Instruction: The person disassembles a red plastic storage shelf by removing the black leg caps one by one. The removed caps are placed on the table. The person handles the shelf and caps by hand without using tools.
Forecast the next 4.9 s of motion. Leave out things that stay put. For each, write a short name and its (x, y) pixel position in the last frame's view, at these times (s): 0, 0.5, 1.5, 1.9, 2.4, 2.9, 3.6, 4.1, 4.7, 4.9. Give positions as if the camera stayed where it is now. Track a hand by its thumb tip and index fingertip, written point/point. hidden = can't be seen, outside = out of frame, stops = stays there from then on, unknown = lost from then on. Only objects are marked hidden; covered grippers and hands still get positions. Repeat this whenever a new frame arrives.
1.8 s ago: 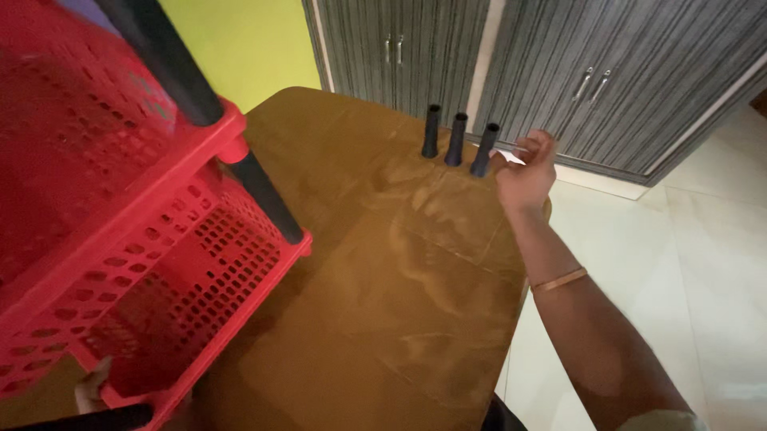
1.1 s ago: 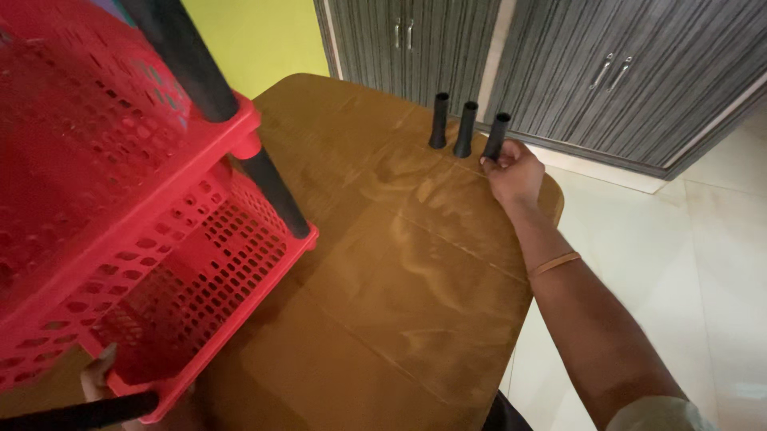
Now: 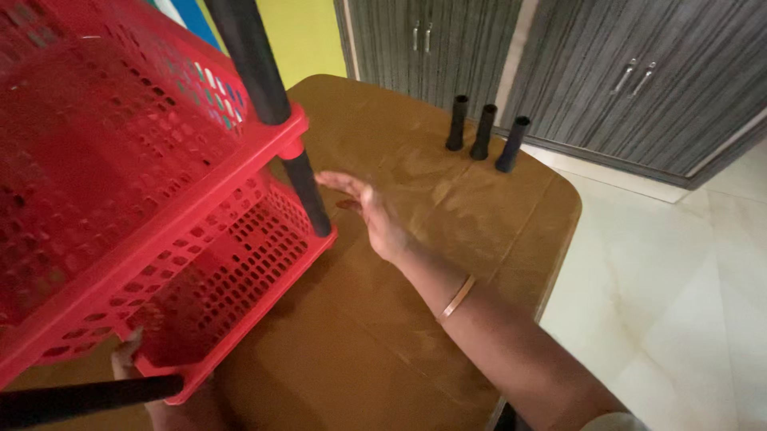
red plastic tiered shelf with black legs: (156, 210) (128, 225) (135, 226) (160, 239) (168, 240) (138, 203) (104, 204) (90, 206) (109, 213) (107, 213)
left hand: (114, 329)/(158, 288) (117, 332)/(162, 286) (108, 331)/(155, 284) (115, 328)/(161, 284) (92, 331)/(138, 283) (84, 368)/(115, 298) (158, 317)/(99, 292) (87, 337)/(92, 295) (39, 329)/(63, 278) (34, 330)/(59, 281)
right hand: (363, 189)/(319, 174) (319, 238)/(318, 192) (332, 195)/(336, 219) (335, 227)/(286, 194) (320, 228)/(285, 209) (304, 191)/(285, 200) (282, 213)/(270, 219) (293, 207)/(298, 206) (305, 190)/(303, 192) (301, 191)/(288, 194)

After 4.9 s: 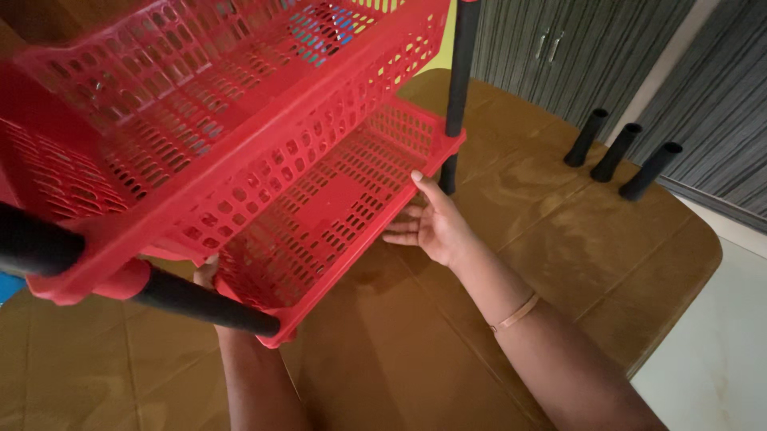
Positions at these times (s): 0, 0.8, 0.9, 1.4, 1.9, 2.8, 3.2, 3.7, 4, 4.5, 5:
red plastic tiered shelf with black legs: (264, 162) (261, 156) (257, 153) (275, 140) (275, 151) (281, 155) (281, 150) (285, 153) (284, 151) (280, 153) (277, 157)
left hand: (197, 241)/(219, 209) (214, 265)/(228, 226) (226, 267)/(242, 228) (234, 281)/(250, 247) (290, 280)/(292, 257) (346, 230)/(360, 235) (376, 242)/(349, 223) (350, 249)/(336, 230) (349, 248)/(337, 228) (362, 242)/(341, 217) (363, 249)/(349, 216)
right hand: (419, 176)/(400, 179) (421, 175)/(396, 183) (419, 175)/(397, 182) (411, 185)/(396, 190) (406, 189)/(392, 191) (403, 195)/(402, 189) (406, 190)/(396, 196) (409, 195)/(405, 199) (425, 196)/(420, 202) (419, 195)/(407, 199) (414, 230)/(423, 243)

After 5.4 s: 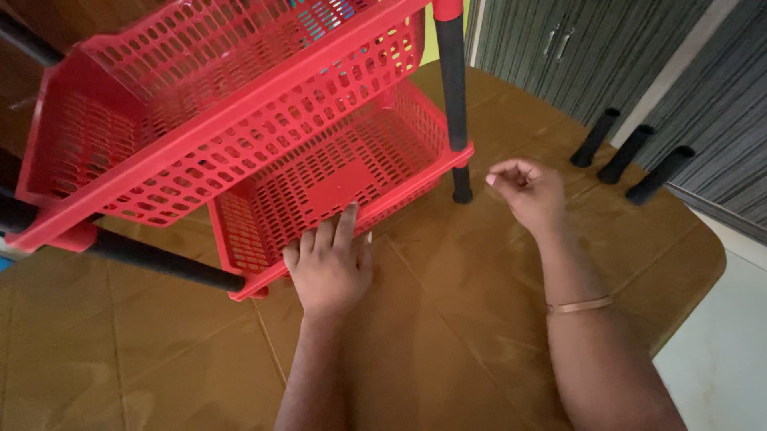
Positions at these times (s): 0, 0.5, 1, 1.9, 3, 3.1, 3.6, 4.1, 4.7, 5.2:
left hand: (364, 239)/(347, 206) (365, 244)/(347, 204) (366, 238)/(346, 205) (347, 232)/(344, 209) (347, 232)/(342, 207) (347, 232)/(342, 207) (354, 230)/(337, 213) (401, 208)/(384, 187) (402, 202)/(389, 182) (396, 207)/(383, 186)
right hand: (488, 175)/(491, 173) (460, 180)/(463, 157) (460, 181)/(463, 156) (453, 178)/(456, 156) (452, 176)/(454, 157) (453, 178)/(451, 163) (451, 179)/(454, 168) (449, 179)/(450, 162) (455, 184)/(449, 166) (456, 183)/(448, 170)

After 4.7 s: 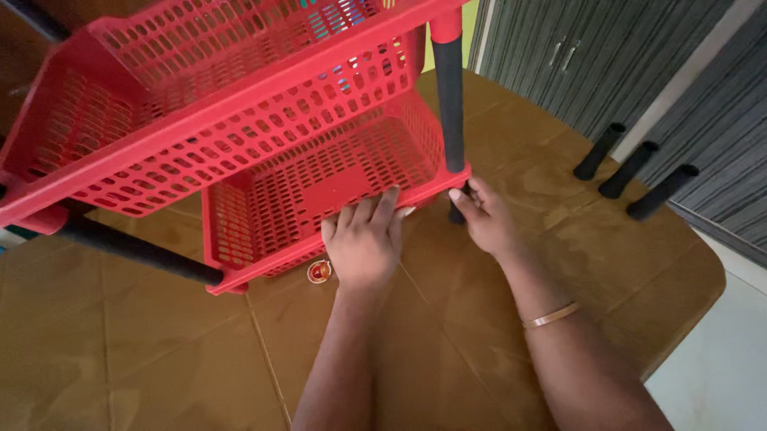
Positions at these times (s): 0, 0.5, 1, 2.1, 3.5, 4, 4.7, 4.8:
left hand: (402, 209)/(389, 188) (395, 213)/(383, 191) (383, 209)/(386, 191) (382, 215)/(382, 193) stops
right hand: (455, 193)/(449, 174) (456, 191)/(448, 177) (451, 190)/(448, 173) (445, 194)/(443, 184) (445, 195)/(448, 186) (446, 194)/(447, 194) (447, 195)/(446, 185) (448, 194)/(447, 185)

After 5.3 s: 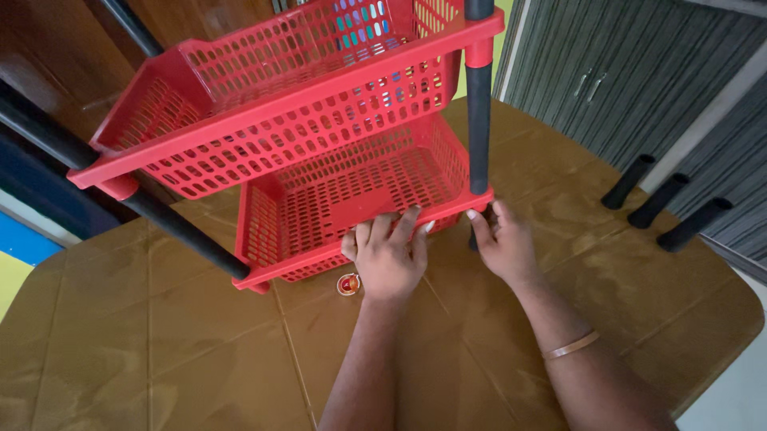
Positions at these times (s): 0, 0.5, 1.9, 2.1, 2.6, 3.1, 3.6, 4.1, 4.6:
left hand: (421, 228)/(413, 209) (421, 228)/(413, 210) (421, 228)/(413, 210) (421, 227)/(413, 210) (420, 228)/(412, 210) (419, 228)/(413, 210) (388, 212)/(355, 207) (315, 232)/(290, 237) (315, 228)/(285, 233)

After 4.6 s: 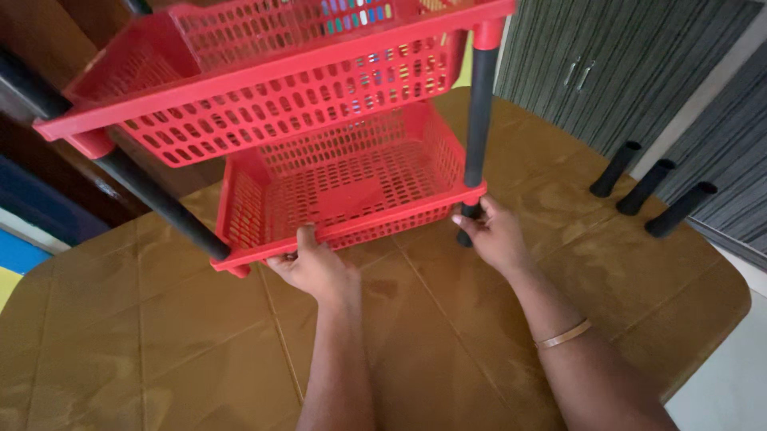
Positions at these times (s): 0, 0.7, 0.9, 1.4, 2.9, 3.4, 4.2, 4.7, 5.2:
left hand: (305, 220)/(275, 225) (303, 222)/(273, 224) (300, 219)/(272, 223) (302, 220)/(273, 220) (301, 225)/(274, 227) (301, 228)/(281, 234) (310, 224)/(244, 262) (422, 222)/(410, 190) (412, 220)/(407, 196)

